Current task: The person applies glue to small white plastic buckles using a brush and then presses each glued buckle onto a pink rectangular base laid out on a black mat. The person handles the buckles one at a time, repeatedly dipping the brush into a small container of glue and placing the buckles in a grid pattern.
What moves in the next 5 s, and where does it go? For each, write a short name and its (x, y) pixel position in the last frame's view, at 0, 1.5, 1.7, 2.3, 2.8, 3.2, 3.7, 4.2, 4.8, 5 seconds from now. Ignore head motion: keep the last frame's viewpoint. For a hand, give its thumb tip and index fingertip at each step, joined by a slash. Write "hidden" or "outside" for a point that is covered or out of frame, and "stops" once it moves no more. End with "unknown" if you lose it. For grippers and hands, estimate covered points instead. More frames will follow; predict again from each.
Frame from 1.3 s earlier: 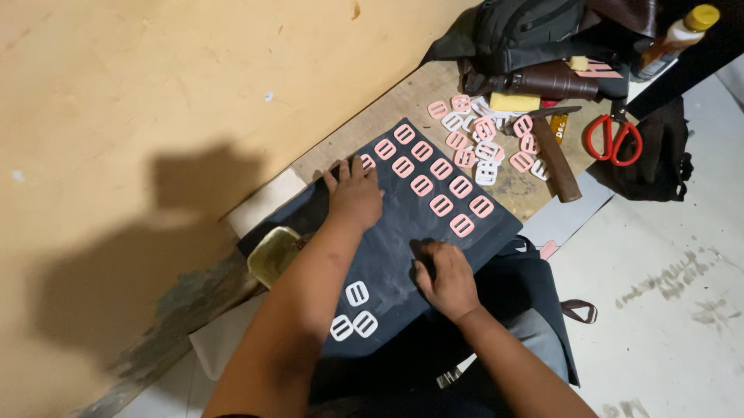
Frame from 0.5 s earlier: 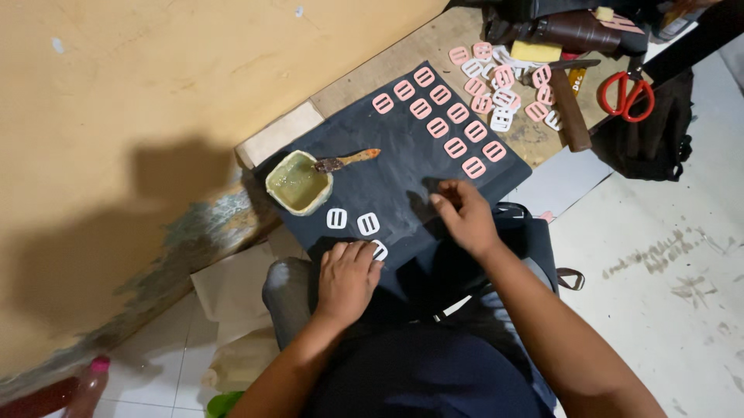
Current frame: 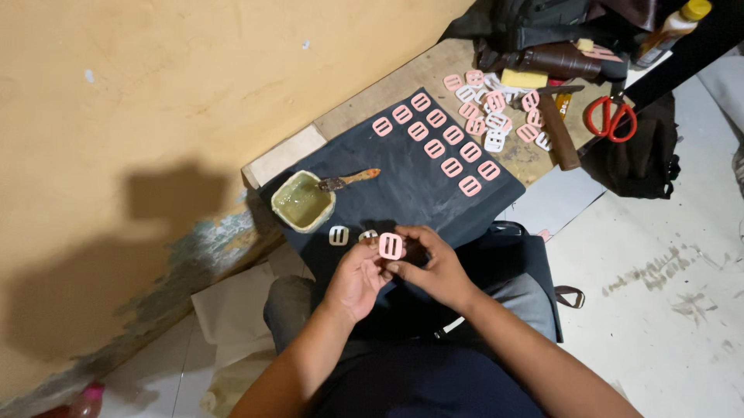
pink and white slotted buckle: (392, 245) (398, 137) stops
pink and white slotted buckle: (369, 237) (369, 237) (369, 237) (369, 237) (369, 237) (369, 237) (369, 237) (375, 242) (376, 249) (382, 257)
left hand: (372, 243)/(389, 243) (259, 285)/(270, 284) (271, 277)/(277, 275) (274, 274)/(280, 270) (278, 274)/(283, 270) (277, 278)/(282, 275) (343, 274)/(335, 256) (357, 272)/(359, 265) (350, 245)/(376, 236) (356, 247)/(385, 240)
right hand: (396, 267)/(397, 233) (391, 140)/(407, 132) (390, 140)/(407, 132) (388, 139)/(404, 132) (388, 140)/(402, 132) (392, 133)/(406, 128) (379, 183)/(378, 175) (371, 243)/(375, 232) (382, 273)/(376, 240) (385, 273)/(378, 235)

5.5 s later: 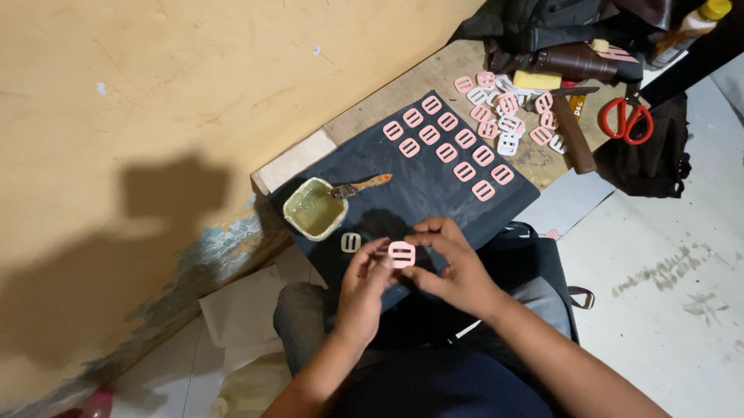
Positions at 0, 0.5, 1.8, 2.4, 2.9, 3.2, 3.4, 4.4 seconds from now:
pink and white slotted buckle: (401, 254) (428, 249) (428, 164) stops
left hand: (389, 260)/(396, 241) (427, 256)/(429, 235) (435, 166)/(427, 158) (435, 165)/(426, 160) (435, 165)/(427, 161) (433, 171)/(427, 160) (429, 176)/(425, 156) (422, 283)/(419, 265)
right hand: (410, 276)/(408, 243) (440, 261)/(436, 232) (480, 207)/(492, 191) (480, 206)/(490, 189) (480, 206)/(489, 190) (479, 206)/(489, 190) (479, 206)/(489, 191) (478, 212)/(491, 198)

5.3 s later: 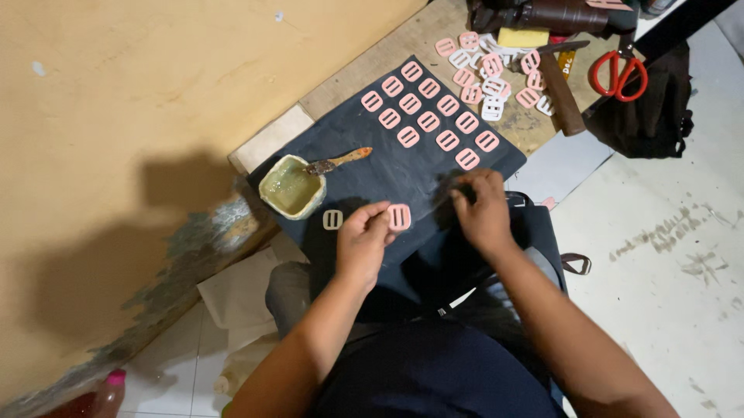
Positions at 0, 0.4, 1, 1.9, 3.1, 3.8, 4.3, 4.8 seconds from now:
pink and white slotted buckle: (399, 217) (418, 207) (434, 209) (426, 152) stops
pink and white slotted buckle: (332, 219) (332, 219) (332, 219) (332, 219) (332, 219) (332, 219) (337, 221) (401, 222)
left hand: (387, 213)/(390, 204) (413, 210)/(411, 202) (436, 219)/(436, 203) (430, 160)/(422, 153) (432, 159)/(425, 155) (400, 212)/(400, 190) (344, 226)/(340, 213) (382, 220)/(390, 211)
right hand: (453, 195)/(461, 183) (436, 214)/(432, 207) (447, 198)/(442, 192) (473, 176)/(482, 158) (471, 176)/(480, 156) (472, 179)/(480, 162) (471, 186)/(478, 168) (408, 246)/(412, 214)

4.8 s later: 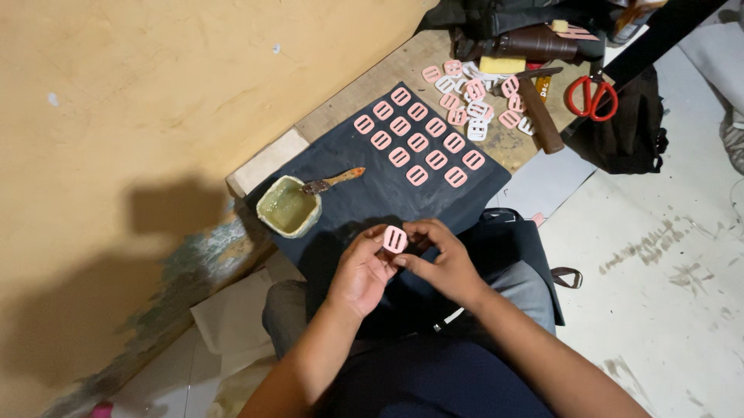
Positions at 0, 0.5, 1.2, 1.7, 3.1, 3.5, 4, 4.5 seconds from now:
pink and white slotted buckle: (395, 239) (429, 210) (436, 193) (435, 192) stops
left hand: (377, 238)/(384, 229) (385, 234)/(386, 237) (382, 239)/(374, 242) (382, 240)/(375, 241) (435, 216)/(434, 195) (437, 217)/(434, 190) (432, 222)/(428, 201) (325, 228)/(264, 226)
right hand: (402, 262)/(405, 231) (425, 227)/(439, 207) (431, 204)/(448, 190) (429, 203)/(445, 187) (438, 202)/(448, 185) (437, 206)/(446, 184) (449, 211)/(432, 191) (446, 232)/(444, 199)

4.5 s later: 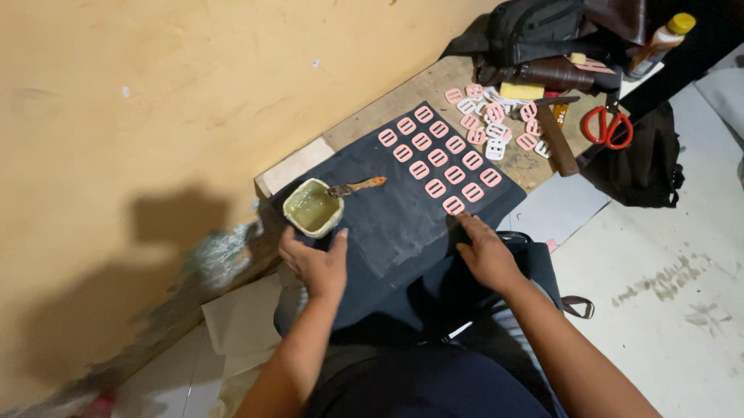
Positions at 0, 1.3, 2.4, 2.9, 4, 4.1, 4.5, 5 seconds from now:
small glue brush with orange wooden handle: (357, 186) (357, 186) (357, 186) (357, 186) (363, 172) (366, 175) (335, 178) (332, 182)
handful of pink and white buckles: hidden (488, 110) (380, 241) (383, 241) (382, 248) stops
pink and white slotted buckle: hidden hidden hidden hidden (339, 262) (332, 259) (331, 254) (316, 246)
left hand: (344, 232)/(287, 226) (356, 256)/(335, 243) (355, 261)/(336, 246) (368, 267)/(357, 242) (334, 265)/(334, 253) (329, 264)/(328, 251) (325, 258)/(321, 248) (309, 255)/(308, 248)
right hand: (460, 246)/(460, 213) (472, 139)/(460, 109) (390, 249)/(372, 234) (390, 264)/(382, 226) (342, 163)/(337, 173) (349, 165)/(340, 175) (316, 187)/(320, 183) (319, 192)/(322, 182)

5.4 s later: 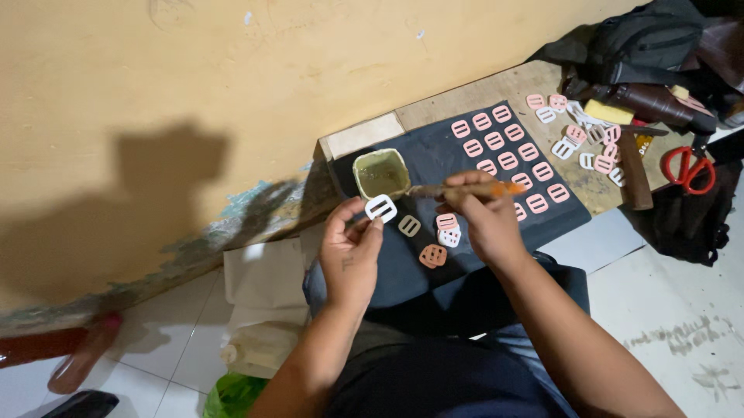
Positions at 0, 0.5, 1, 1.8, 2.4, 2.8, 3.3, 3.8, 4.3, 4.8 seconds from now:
small glue brush with orange wooden handle: (463, 190) (488, 214) (407, 166) (465, 182) (479, 220) (471, 247) (493, 238) (525, 236) (438, 256) (488, 236)
pink and white slotted buckle: (380, 209) (406, 214) (391, 237) (387, 218) (421, 217) (421, 221) (432, 220) (414, 226) stops
pink and white slotted buckle: (432, 255) (432, 255) (432, 255) (432, 255) (432, 255) (432, 255) (432, 255) (432, 255) (432, 256) (447, 242)
left hand: (378, 220)/(367, 204) (399, 223)/(391, 204) (382, 243)/(383, 232) (382, 227)/(380, 219) (415, 230)/(416, 219) (414, 230)/(415, 224) (421, 226)/(423, 221) (411, 237)/(413, 235) (392, 246)/(390, 232) (441, 247)/(444, 239)
right hand: (451, 193)/(448, 183) (466, 216)/(469, 203) (395, 173)/(401, 165) (454, 182)/(451, 180) (458, 230)/(463, 215) (457, 256)/(457, 243) (474, 243)/(478, 231) (505, 237)/(505, 235) (439, 271)/(438, 247) (472, 243)/(465, 240)

